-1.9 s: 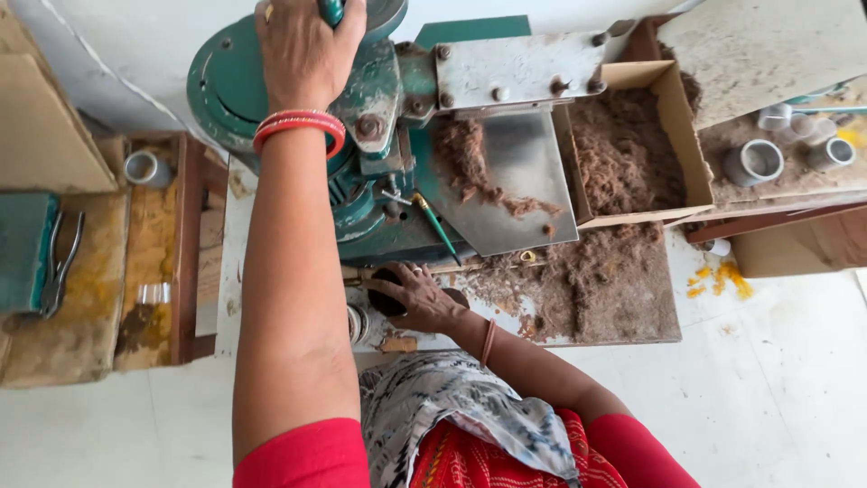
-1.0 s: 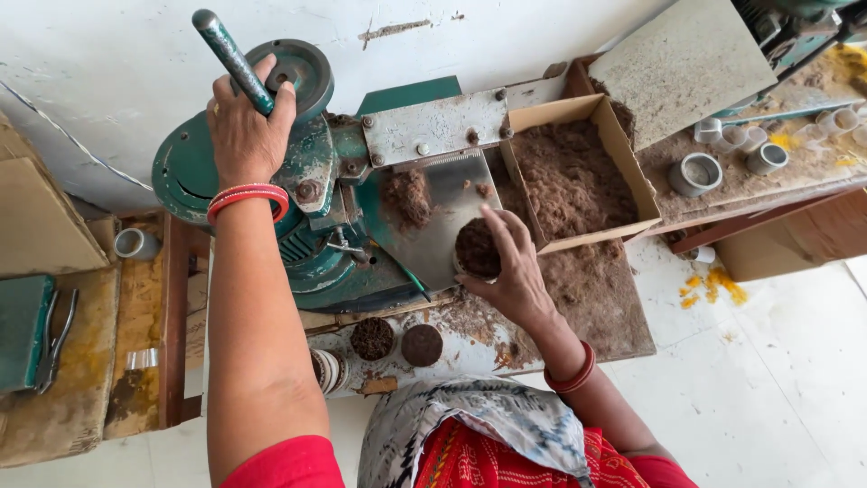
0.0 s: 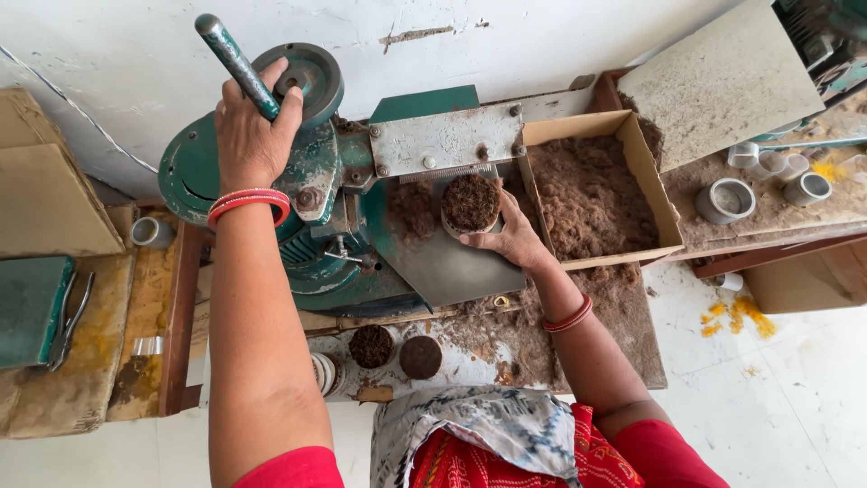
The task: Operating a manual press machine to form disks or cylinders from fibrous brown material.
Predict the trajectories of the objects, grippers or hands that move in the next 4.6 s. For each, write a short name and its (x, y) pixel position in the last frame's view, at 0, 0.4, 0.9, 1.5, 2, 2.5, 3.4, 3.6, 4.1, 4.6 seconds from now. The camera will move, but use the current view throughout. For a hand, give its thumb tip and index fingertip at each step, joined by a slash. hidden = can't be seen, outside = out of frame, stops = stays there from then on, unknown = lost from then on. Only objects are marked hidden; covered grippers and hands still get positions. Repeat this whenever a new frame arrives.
round cup of brown fibers: (470, 205) (467, 197) (464, 189) (467, 191) (467, 210) (463, 199) (465, 211) (466, 212) (461, 199) (464, 186)
right hand: (463, 245)/(488, 178) (460, 232)/(488, 167) (459, 213)/(499, 165) (459, 211)/(470, 171) (470, 244)/(492, 191) (464, 219)/(475, 183) (470, 239)/(475, 190) (474, 247)/(474, 208) (456, 224)/(464, 181) (450, 200)/(461, 161)

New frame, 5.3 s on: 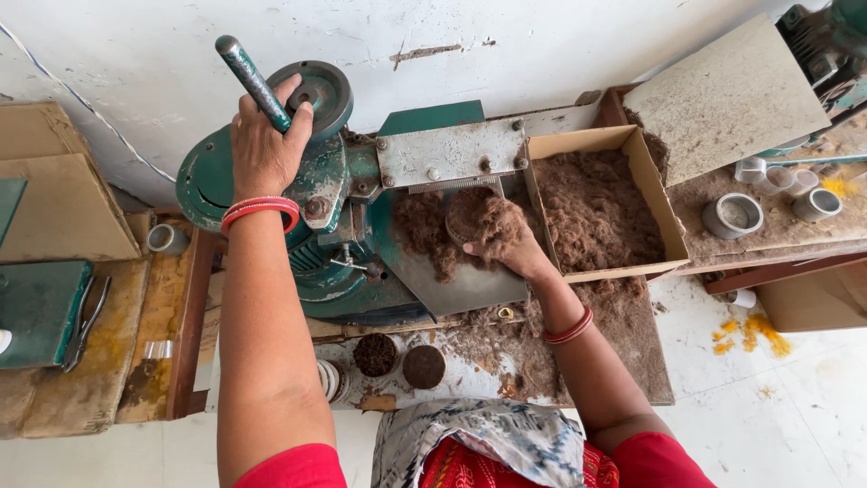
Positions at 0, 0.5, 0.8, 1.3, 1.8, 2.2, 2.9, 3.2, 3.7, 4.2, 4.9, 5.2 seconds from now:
round cup of brown fibers: (471, 217) (466, 204) (470, 194) (474, 225) (468, 209) (464, 199) (476, 228) (475, 214) (467, 201) (467, 199) (470, 210) (467, 203)
right hand: (471, 248)/(484, 192) (460, 225)/(474, 183) (458, 212)/(461, 184) (479, 255)/(485, 201) (463, 237)/(478, 192) (459, 219)/(467, 185) (481, 256)/(485, 205) (467, 246)/(482, 199) (459, 226)/(465, 194) (456, 218)/(455, 187) (465, 234)/(478, 196) (460, 222)/(464, 191)

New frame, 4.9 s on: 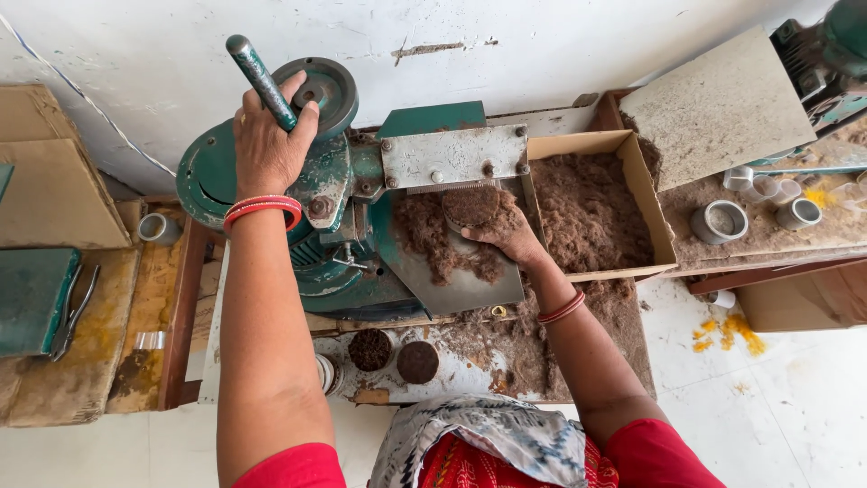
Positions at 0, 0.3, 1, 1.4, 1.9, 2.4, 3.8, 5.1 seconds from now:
round cup of brown fibers: (470, 207) (466, 200) (472, 221) (468, 209) (467, 196) (477, 226) (478, 219) (462, 195)
right hand: (464, 231)/(478, 193) (459, 219)/(464, 188) (480, 252)/(485, 201) (465, 232)/(477, 194) (463, 199)/(465, 178) (486, 254)/(489, 204) (489, 248)/(492, 197) (460, 199)/(469, 167)

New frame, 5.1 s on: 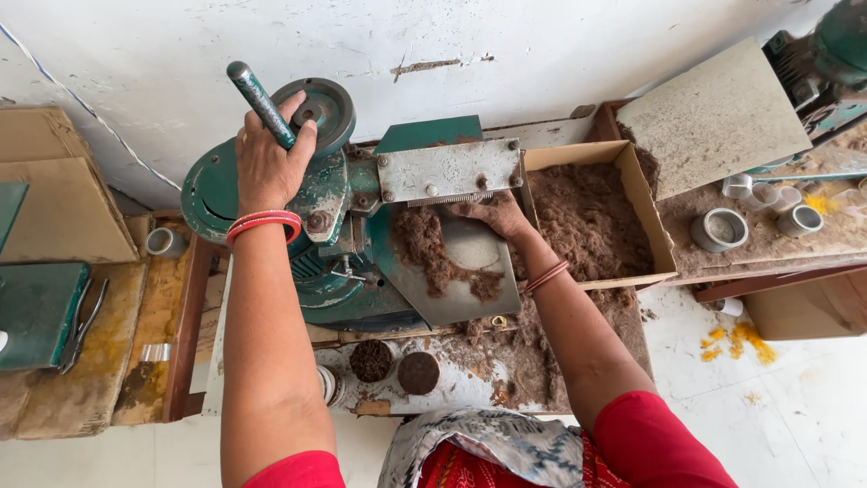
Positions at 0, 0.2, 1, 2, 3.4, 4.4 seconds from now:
round cup of brown fibers: (462, 209) (468, 224) (465, 214) (472, 230) (472, 230) (466, 211)
right hand: (460, 213)/(469, 181) (471, 248)/(485, 201) (462, 229)/(468, 193) (467, 260)/(481, 206) (471, 265)/(483, 207) (463, 226)/(477, 189)

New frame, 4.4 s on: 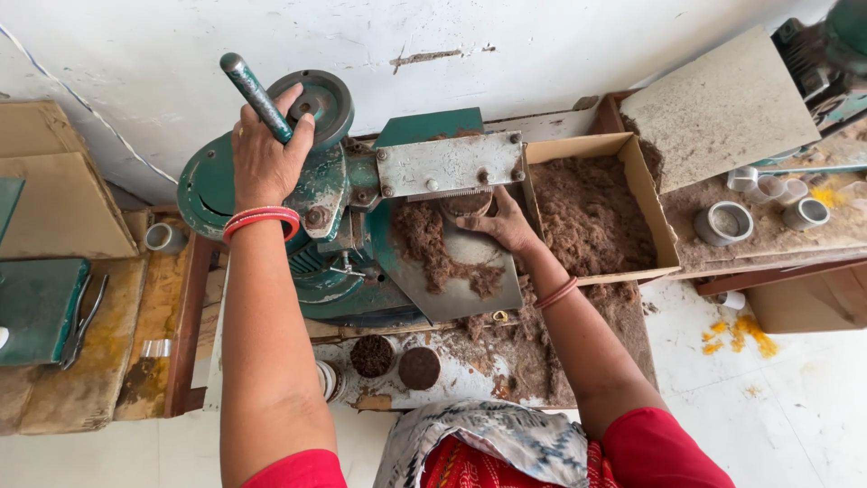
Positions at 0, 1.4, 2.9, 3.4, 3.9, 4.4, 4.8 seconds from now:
round cup of brown fibers: (466, 206) (467, 208) (470, 223) (468, 216) (463, 203) (472, 230) (468, 213)
right hand: (463, 220)/(477, 183) (463, 226)/(475, 185) (472, 250)/(481, 199) (465, 238)/(477, 191) (458, 201)/(462, 169) (482, 265)/(488, 205) (463, 236)/(473, 192)

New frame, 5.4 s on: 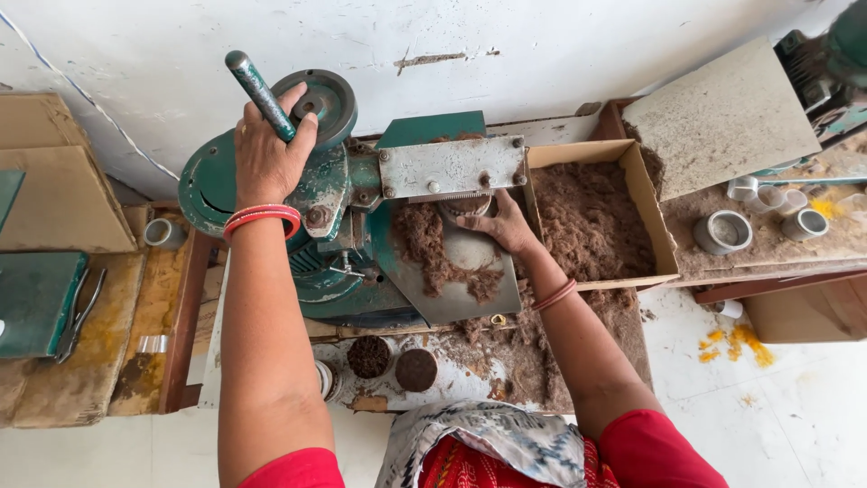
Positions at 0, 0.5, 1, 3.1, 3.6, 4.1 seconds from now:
round cup of brown fibers: (465, 207) (474, 226) (467, 207) (539, 244) (445, 240) hidden
round cup of brown fibers: (367, 357) (367, 357) (367, 357) (367, 357) (387, 318) (405, 282)
right hand: (464, 219)/(474, 185) (469, 257)/(487, 200) (460, 213)/(469, 185) (531, 275)/(554, 222) (434, 270)/(436, 211) (411, 320)/(384, 267)

